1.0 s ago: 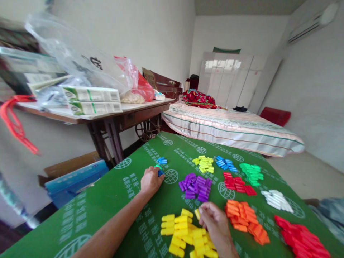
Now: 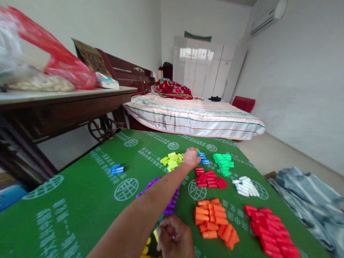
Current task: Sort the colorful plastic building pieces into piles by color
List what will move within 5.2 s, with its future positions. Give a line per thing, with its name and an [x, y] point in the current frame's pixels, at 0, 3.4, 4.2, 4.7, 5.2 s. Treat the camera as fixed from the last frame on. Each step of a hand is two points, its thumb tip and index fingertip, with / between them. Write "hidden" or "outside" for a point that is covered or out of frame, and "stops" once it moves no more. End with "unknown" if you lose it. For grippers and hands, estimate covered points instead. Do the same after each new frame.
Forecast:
small bunch of blue building pieces: [117, 169] [117, 169] [117, 169] [119, 172] [122, 175]
left hand: [200, 157]/[199, 154] [211, 158]/[210, 156] [222, 153]/[218, 152] [171, 151]/[169, 152] [118, 183]/[124, 178]
right hand: [157, 229]/[156, 235] [176, 208]/[168, 221] [167, 210]/[162, 218] [170, 215]/[166, 224] [166, 223]/[165, 229]

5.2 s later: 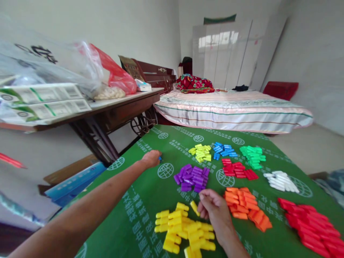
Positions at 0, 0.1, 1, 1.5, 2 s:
small bunch of blue building pieces: [160, 158] [159, 162] [224, 147] hidden hidden
left hand: [158, 162]/[161, 160] [158, 167]/[161, 165] [227, 148]/[224, 145] [217, 144]/[217, 139] [148, 203]/[151, 192]

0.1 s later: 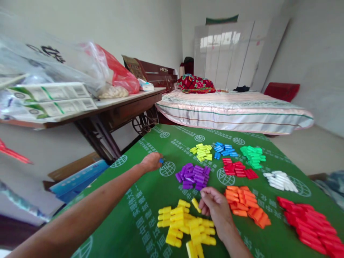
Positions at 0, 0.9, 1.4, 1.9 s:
small bunch of blue building pieces: [161, 161] [225, 147] hidden hidden
left hand: [160, 165]/[163, 163] [227, 147]/[225, 145] [218, 144]/[217, 139] [151, 199]/[153, 189]

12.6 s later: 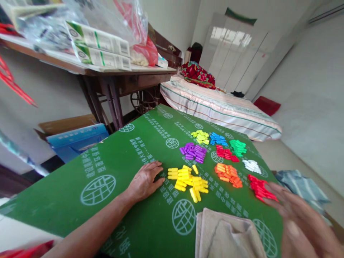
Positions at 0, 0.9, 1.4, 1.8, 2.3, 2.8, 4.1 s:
pile of yellow building pieces: [188, 181] [188, 181] [192, 182] [198, 180] [202, 170] [194, 175] [181, 180]
pile of bright red building pieces: [260, 188] [259, 188] [250, 183] [231, 176] [217, 172] [212, 167] [200, 164]
pile of orange building pieces: [228, 175] [228, 175] [228, 175] [217, 171] [206, 158] [201, 157] [189, 162]
pile of purple building pieces: [193, 153] [193, 153] [193, 153] [193, 153] [193, 153] [195, 146] [203, 149]
left hand: [163, 179]/[163, 170] [170, 198]/[173, 165] [184, 201]/[187, 168] [194, 190]/[192, 166] [201, 177]/[195, 161] [196, 147]/[188, 139] [197, 155]/[189, 151]

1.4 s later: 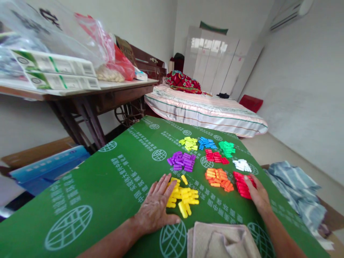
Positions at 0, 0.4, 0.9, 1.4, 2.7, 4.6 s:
pile of yellow building pieces: [182, 196] [189, 193] [192, 181] [185, 187] [171, 196] [160, 171]
pile of bright red building pieces: [243, 185] [222, 181] [207, 180] [202, 176] [187, 175] [170, 140]
pile of orange building pieces: [219, 179] [208, 179] [195, 167] [190, 166] [177, 174] [151, 157]
pile of purple building pieces: [182, 161] [182, 161] [182, 161] [183, 155] [189, 158] [189, 158]
left hand: [175, 221]/[176, 182] [185, 205]/[181, 178] [191, 189]/[184, 173] [184, 157]/[175, 149] [186, 165]/[178, 162] [156, 181]/[156, 169]
right hand: [246, 176]/[249, 174] [221, 170]/[224, 165] [200, 161]/[203, 155] [198, 164]/[201, 158] [189, 205]/[191, 179] unknown

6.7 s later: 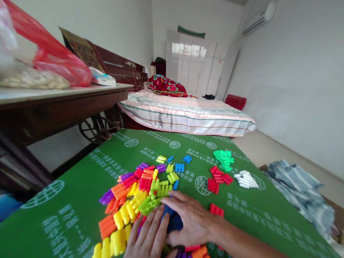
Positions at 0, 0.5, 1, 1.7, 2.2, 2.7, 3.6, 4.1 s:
pile of purple building pieces: [181, 196] [181, 196] [181, 196] [119, 241] [126, 242] stops
pile of lime building pieces: [159, 191] [159, 191] [159, 191] [133, 190] [130, 192] stops
pile of blue building pieces: [172, 218] [172, 214] [172, 210] [145, 191] [147, 193] stops
pile of dark red building pieces: [219, 178] [219, 178] [213, 187] [221, 201] [212, 211] [200, 217] stops
pile of green building pieces: [224, 159] [214, 167] [202, 176] [172, 236] [200, 238] [183, 232] [157, 223] [157, 230]
pile of white building pieces: [246, 179] [246, 179] [246, 179] [246, 179] [246, 179] [253, 178] [189, 189] [189, 188]

